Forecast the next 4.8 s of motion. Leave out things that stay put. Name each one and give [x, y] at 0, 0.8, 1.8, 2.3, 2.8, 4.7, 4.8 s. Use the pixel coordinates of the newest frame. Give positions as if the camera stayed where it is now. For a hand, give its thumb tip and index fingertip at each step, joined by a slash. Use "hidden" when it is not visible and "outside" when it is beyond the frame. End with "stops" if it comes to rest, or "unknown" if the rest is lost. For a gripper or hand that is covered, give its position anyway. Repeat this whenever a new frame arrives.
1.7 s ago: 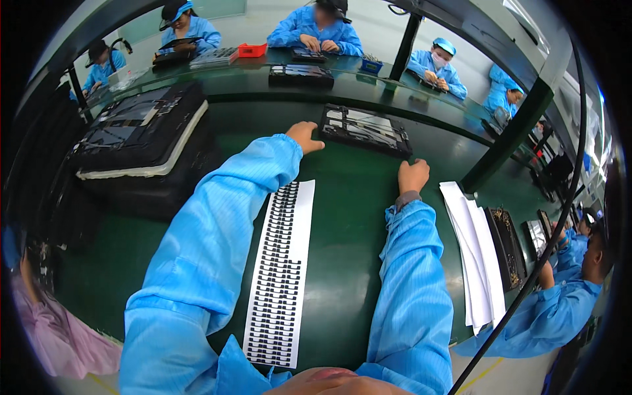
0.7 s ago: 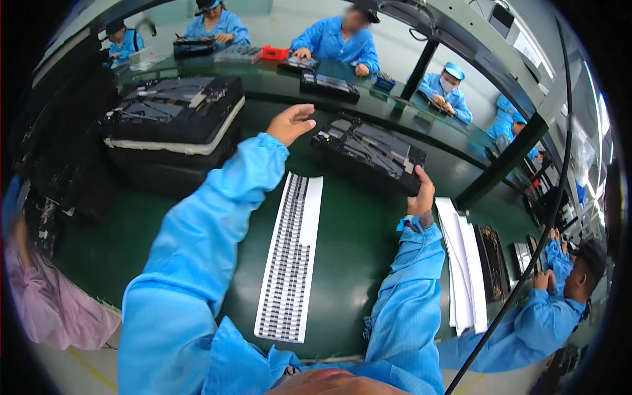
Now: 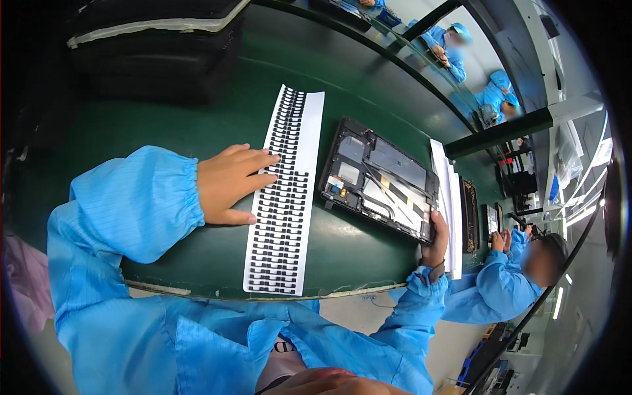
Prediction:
white backing sheet with black stickers: [284, 190] [278, 188] [286, 163] stops
left hand: [249, 219]/[272, 177] [265, 239]/[282, 203] [326, 220]/[344, 214] [322, 219]/[344, 216] [338, 228]/[354, 224] [329, 223]/[358, 214] [329, 223]/[358, 214]
right hand: [433, 212]/[425, 204] [300, 189]/[307, 184] [372, 230]/[376, 227] stops

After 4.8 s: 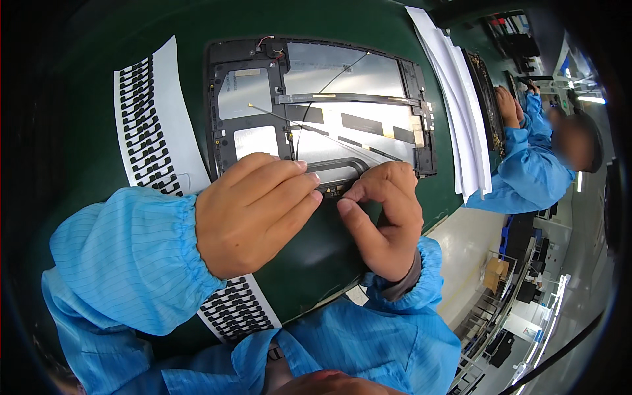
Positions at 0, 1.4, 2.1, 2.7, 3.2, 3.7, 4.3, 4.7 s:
open tablet chassis on black foam pad: [320, 114] [319, 113] [320, 113] [320, 113] [325, 117] [326, 113] [330, 128] [330, 128]
left hand: [277, 218]/[312, 195] [282, 219]/[319, 204] [276, 216]/[316, 195] [291, 215]/[322, 198] [281, 216]/[322, 201] [272, 211]/[326, 189] [215, 277]/[211, 231] [215, 279]/[215, 233]
right hand: [347, 206]/[352, 199] [348, 207]/[353, 201] [347, 207]/[353, 202] [358, 205]/[367, 195] [351, 202]/[356, 191] [351, 198]/[350, 187] [242, 264]/[249, 265] [256, 267]/[255, 260]

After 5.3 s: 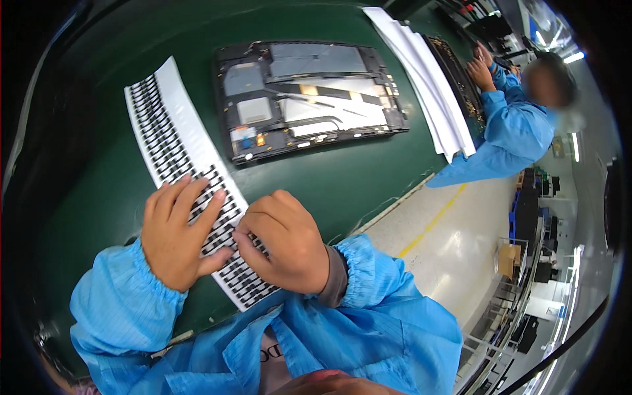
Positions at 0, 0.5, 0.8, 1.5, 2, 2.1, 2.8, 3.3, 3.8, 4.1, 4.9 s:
open tablet chassis on black foam pad: [308, 99] [318, 87] [318, 91] [318, 92] [320, 89] [319, 90] [318, 91] [318, 85] [301, 86] outside hidden
left hand: [219, 250]/[218, 198] [319, 160]/[347, 135] [325, 161]/[343, 140] [339, 172]/[359, 151] [342, 172]/[355, 150] [342, 173]/[355, 151] [347, 172]/[356, 159] [323, 162]/[365, 141] [264, 161]/[222, 90] unknown
right hand: [244, 234]/[243, 228] [391, 141]/[393, 137] [382, 150]/[385, 146] [379, 150]/[383, 146] [383, 156]/[386, 141] [379, 157]/[384, 142] [384, 148]/[388, 134] [388, 137]/[395, 118] [392, 108]/[394, 93] [444, 13]/outside unknown

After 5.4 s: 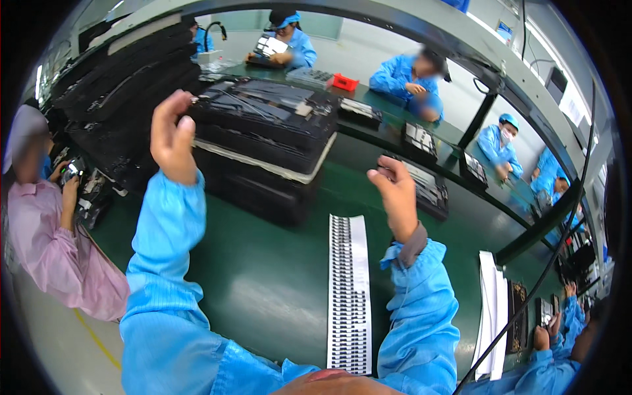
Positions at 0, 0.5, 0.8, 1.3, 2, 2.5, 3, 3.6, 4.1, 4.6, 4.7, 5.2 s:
open tablet chassis on black foam pad: [423, 186] [412, 178] [395, 175] [419, 178] [427, 286] [435, 292] [436, 293] [434, 293] [433, 291] [424, 293] [428, 297] [423, 309]
left hand: [196, 123]/[188, 94] [399, 191]/[393, 175] [389, 184]/[374, 164] [397, 173]/[379, 153] [199, 121]/[204, 105] [208, 114]/[211, 100] [206, 116]/[210, 98] [215, 111]/[214, 100] [214, 108]/[209, 98] [211, 116]/[209, 104] [268, 195]/[272, 171] [322, 315]/[343, 279]
right hand: [370, 173]/[380, 157] [456, 229]/[461, 230] [424, 199]/[437, 200] [452, 198]/[447, 195] [466, 324]/[465, 315] [460, 337]/[469, 319] [459, 342]/[468, 323] [455, 347]/[467, 325] [463, 335]/[465, 325] [473, 331]/[471, 325] [477, 329]/[474, 323] [477, 324]/[471, 318]

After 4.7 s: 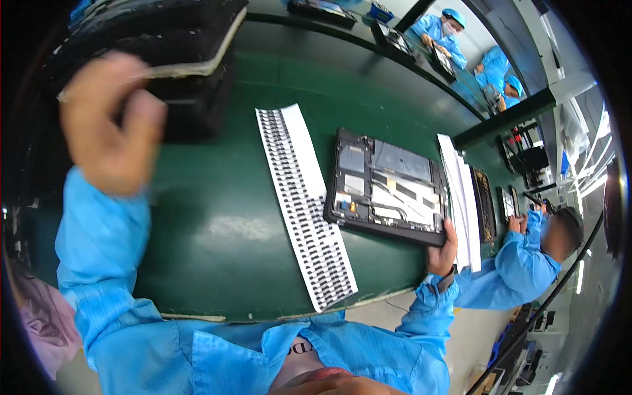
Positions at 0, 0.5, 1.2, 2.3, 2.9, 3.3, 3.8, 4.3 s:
open tablet chassis on black foam pad: [387, 188] [384, 201] [383, 197] [374, 200] [372, 200] stops
white backing sheet with black stickers: [304, 209] [300, 212] [285, 206] stops
left hand: [164, 117]/[158, 81] [279, 237]/[291, 187] [293, 258]/[310, 226] [341, 256]/[357, 245] [342, 259]/[358, 247] [354, 260]/[368, 251] [356, 260]/[368, 252] [360, 261]/[376, 251]
right hand: [448, 221]/[444, 215] [447, 216]/[439, 209] [321, 210]/[328, 202] [392, 248]/[393, 245] stops

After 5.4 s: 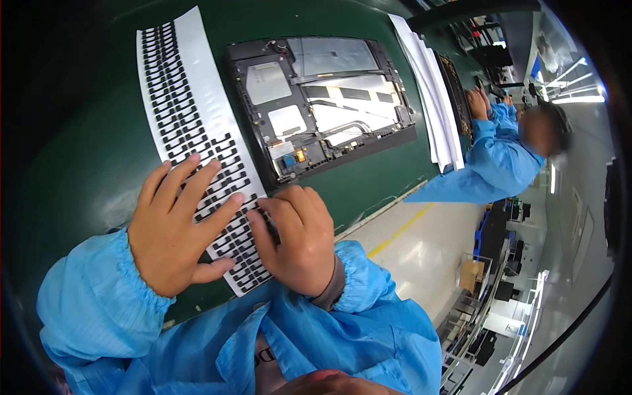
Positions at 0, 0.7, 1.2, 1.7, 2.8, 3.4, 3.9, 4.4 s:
open tablet chassis on black foam pad: [321, 105] [321, 105] [323, 98] [325, 103] [328, 92] [326, 91] stops
small black sticker: hidden [416, 159] [394, 140] [395, 145] [388, 136] [391, 136] [387, 139] hidden
left hand: [213, 262]/[231, 203] [242, 228]/[280, 176] [333, 176]/[369, 150] [330, 185]/[369, 156] [350, 172]/[381, 146] [357, 165]/[379, 144] [370, 164]/[376, 147] [351, 161]/[380, 142]
right hand: [257, 215]/[263, 205] [424, 164]/[423, 160] [397, 148]/[398, 144] [399, 152]/[399, 149] [391, 144]/[397, 135] [390, 144]/[397, 135] [389, 148]/[393, 137] [391, 140]/[395, 128]

